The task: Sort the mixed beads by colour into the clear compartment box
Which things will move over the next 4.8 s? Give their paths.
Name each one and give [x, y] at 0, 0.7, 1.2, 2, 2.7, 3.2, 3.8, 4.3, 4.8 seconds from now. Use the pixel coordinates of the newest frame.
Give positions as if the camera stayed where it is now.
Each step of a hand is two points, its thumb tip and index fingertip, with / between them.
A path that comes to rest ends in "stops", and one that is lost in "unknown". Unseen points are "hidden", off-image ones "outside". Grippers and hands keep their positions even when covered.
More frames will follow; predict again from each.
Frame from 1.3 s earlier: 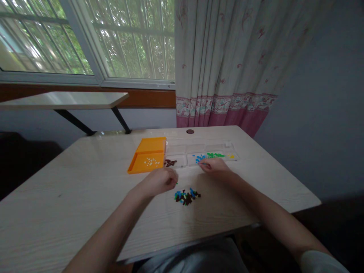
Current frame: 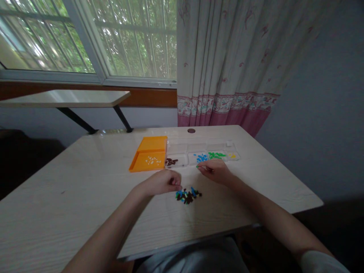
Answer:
green bead: [197, 167] [211, 152] hidden hidden hidden hidden hidden hidden hidden
blue bead: hidden [180, 183] [182, 178] [199, 160] [204, 156] hidden hidden hidden hidden
blue bead: hidden hidden hidden hidden [177, 192] [182, 180] [188, 175] [192, 171] [201, 160]
left hand: [181, 189]/[176, 189] [177, 184]/[176, 185] [180, 177]/[180, 180] [180, 181]/[181, 184] [169, 193]/[176, 193] [180, 182]/[180, 184] [187, 175]/[187, 179] [187, 179]/[184, 182] [183, 182]/[182, 185]
right hand: [200, 168]/[198, 169] [213, 154]/[212, 152] [209, 158]/[207, 158] [201, 163]/[199, 163] [205, 159]/[204, 157] [202, 163]/[199, 162] [191, 177]/[190, 176] [195, 172]/[193, 172] [202, 162]/[201, 161]

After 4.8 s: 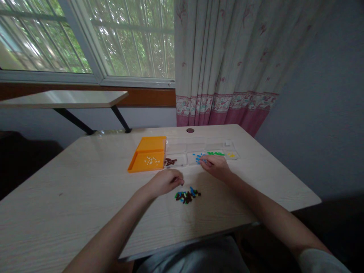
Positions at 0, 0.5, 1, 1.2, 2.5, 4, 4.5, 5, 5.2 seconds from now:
brown bead: [183, 184] [185, 180] [188, 173] [189, 173] [173, 160] hidden hidden hidden hidden
blue bead: hidden hidden hidden [192, 188] [192, 184] [199, 163] [202, 158] hidden hidden
green bead: hidden hidden hidden hidden hidden [176, 194] [176, 192] [175, 188] [176, 186]
left hand: [182, 182]/[181, 185] [184, 180]/[184, 183] [187, 173]/[187, 177] [188, 176]/[189, 174] [171, 160]/[171, 160] [176, 191]/[167, 190] [175, 193]/[170, 192] [169, 190]/[171, 189] [172, 186]/[172, 188]
right hand: [201, 161]/[199, 160] [201, 161]/[199, 160] [192, 176]/[189, 175] [192, 175]/[190, 175] [197, 182]/[190, 181] [199, 164]/[199, 163] [202, 160]/[202, 158] [205, 155]/[205, 154] [201, 162]/[200, 161]

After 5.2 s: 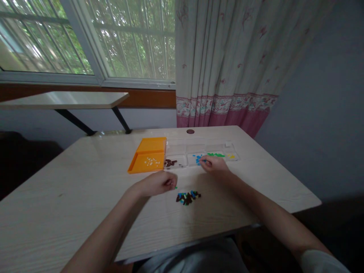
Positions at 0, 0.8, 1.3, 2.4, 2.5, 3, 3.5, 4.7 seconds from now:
green bead: [176, 187] [188, 175] [203, 160] [212, 153] hidden hidden hidden hidden
blue bead: hidden hidden [181, 193] hidden hidden [188, 174] [198, 162] hidden
left hand: [173, 187]/[172, 189] [184, 180]/[183, 181] [178, 191]/[177, 193] [174, 185]/[177, 187] [178, 180]/[181, 183] [187, 175]/[187, 178] [179, 186]/[180, 188] [182, 191]/[184, 194]
right hand: [201, 163]/[200, 162] [193, 176]/[191, 175] [204, 161]/[201, 160] [214, 154]/[212, 153] [208, 160]/[205, 159] [191, 177]/[189, 175] [200, 164]/[198, 163] [203, 160]/[201, 159]

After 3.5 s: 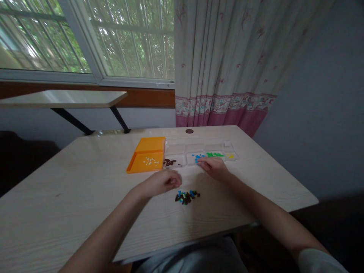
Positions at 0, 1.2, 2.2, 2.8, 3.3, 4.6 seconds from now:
blue bead: [180, 193] [179, 193] [187, 173] [195, 164] [199, 157] hidden
left hand: [178, 185]/[179, 188] [181, 190]/[183, 193] [184, 179]/[184, 178] [179, 186]/[180, 189] [178, 180]/[179, 184] [188, 176]/[185, 180]
right hand: [199, 163]/[197, 162] [202, 160]/[200, 158] [190, 175]/[188, 175] [197, 168]/[194, 166] [201, 159]/[199, 157] [188, 178]/[188, 175]

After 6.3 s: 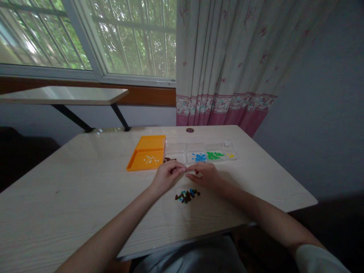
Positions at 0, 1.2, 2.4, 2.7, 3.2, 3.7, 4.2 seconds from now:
brown bead: [186, 170] [184, 168] [180, 163] hidden hidden hidden hidden
brown bead: hidden [199, 194] [189, 173] [189, 170] [183, 165] [179, 162] [170, 155]
left hand: [185, 169]/[186, 170] [181, 170]/[183, 169] [177, 165]/[179, 164] [187, 174]/[188, 172] [181, 168]/[182, 166] [178, 165]/[178, 163] [171, 159]/[170, 157]
right hand: [188, 176]/[188, 171] [192, 178]/[192, 176] [190, 173]/[190, 174] [190, 170]/[191, 172] [194, 181]/[192, 180] [199, 190]/[194, 189] [198, 188]/[195, 188]

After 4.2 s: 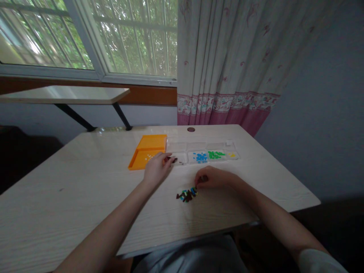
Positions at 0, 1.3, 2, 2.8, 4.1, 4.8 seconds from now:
brown bead: [196, 187] [180, 161] [175, 156] hidden hidden hidden
blue bead: hidden hidden hidden [193, 190] [192, 189] [191, 176]
left hand: [173, 159]/[172, 156] [178, 163]/[179, 161] [175, 159]/[174, 158] [190, 177]/[191, 175] [166, 158]/[164, 158] [187, 176]/[189, 179]
right hand: [199, 187]/[196, 187] [200, 190]/[198, 190] [201, 196]/[198, 193] [193, 175]/[194, 178] [197, 193]/[191, 189] [192, 179]/[192, 176]

